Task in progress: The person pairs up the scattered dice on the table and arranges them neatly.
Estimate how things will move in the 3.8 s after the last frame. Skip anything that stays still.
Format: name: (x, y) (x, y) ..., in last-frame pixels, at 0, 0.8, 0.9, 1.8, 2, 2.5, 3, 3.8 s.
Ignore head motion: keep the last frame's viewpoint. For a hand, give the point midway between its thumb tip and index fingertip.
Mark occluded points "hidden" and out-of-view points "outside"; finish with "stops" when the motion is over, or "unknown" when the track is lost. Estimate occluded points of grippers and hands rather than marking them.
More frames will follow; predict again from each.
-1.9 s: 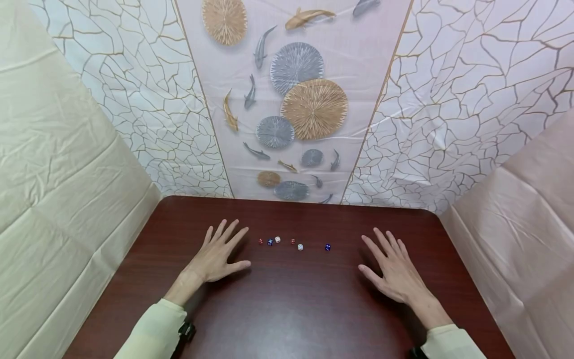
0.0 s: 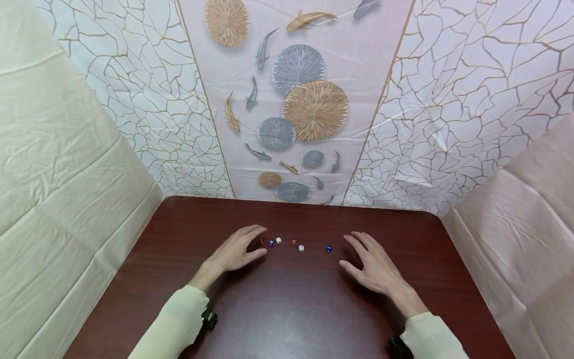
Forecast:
blue die: (272, 242) (272, 242) (272, 242) (271, 243) (271, 243) (270, 244) (274, 250) (279, 271)
left hand: (272, 239) (277, 240) (278, 240) (278, 243) (277, 243) (276, 244) (280, 250) (285, 270)
right hand: (348, 248) (343, 245) (342, 245) (337, 246) stops

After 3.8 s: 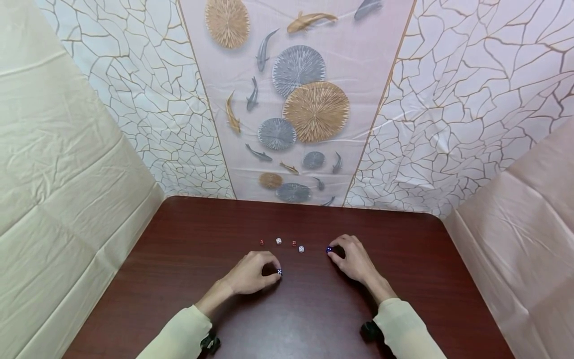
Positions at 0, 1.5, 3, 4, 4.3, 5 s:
blue die: (279, 272) (288, 306) (287, 312) stops
left hand: (285, 271) (294, 303) (293, 310) stops

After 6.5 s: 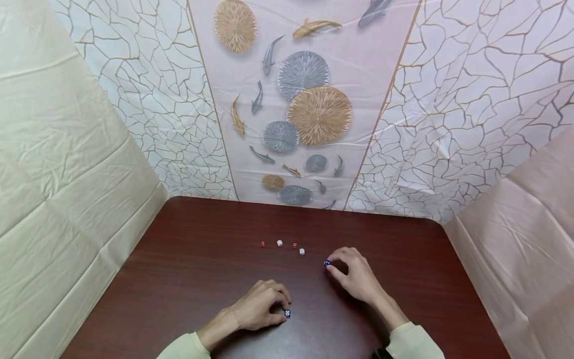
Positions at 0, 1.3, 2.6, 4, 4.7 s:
blue die: (326, 263) (319, 286) (298, 311) (294, 314) (293, 315)
right hand: (332, 263) (325, 286) (303, 310) (298, 314) (297, 315)

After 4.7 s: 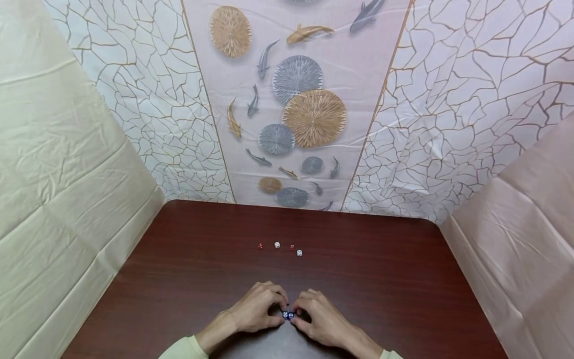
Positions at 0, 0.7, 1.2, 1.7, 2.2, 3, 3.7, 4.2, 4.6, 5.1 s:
left hand: (290, 313) (291, 313) (291, 314) (285, 304) (273, 271) (274, 250) (278, 244) (280, 244) stops

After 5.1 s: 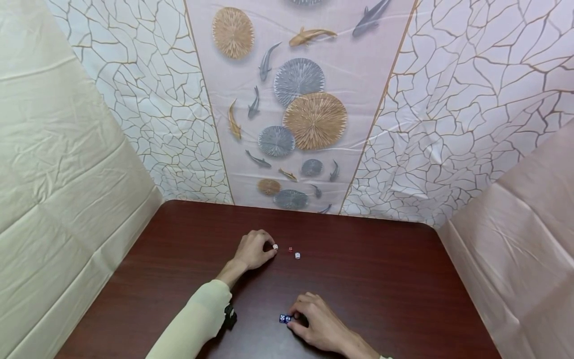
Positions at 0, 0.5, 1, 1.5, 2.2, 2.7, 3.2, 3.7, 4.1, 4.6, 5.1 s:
white die: (275, 246) (275, 247) (274, 246) (275, 248) (273, 254) (274, 263) (278, 281) (282, 292) (282, 297) stops
left hand: (281, 247) (281, 246) (280, 246) (281, 248) (279, 254) (281, 263) (284, 280) (287, 292) (288, 296) stops

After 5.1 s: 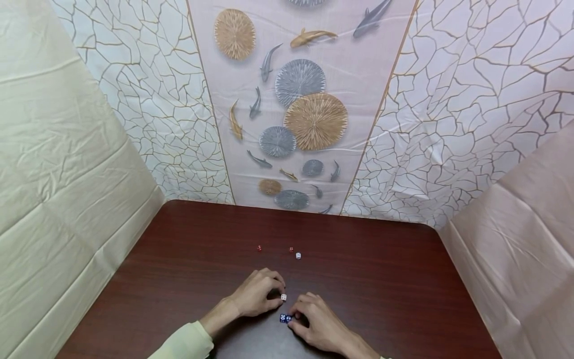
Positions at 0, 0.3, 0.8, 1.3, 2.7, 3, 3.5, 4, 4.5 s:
right hand: (294, 318) (294, 319) (294, 319) (295, 315) (312, 273) (311, 267) (309, 258) (306, 255) (304, 255)

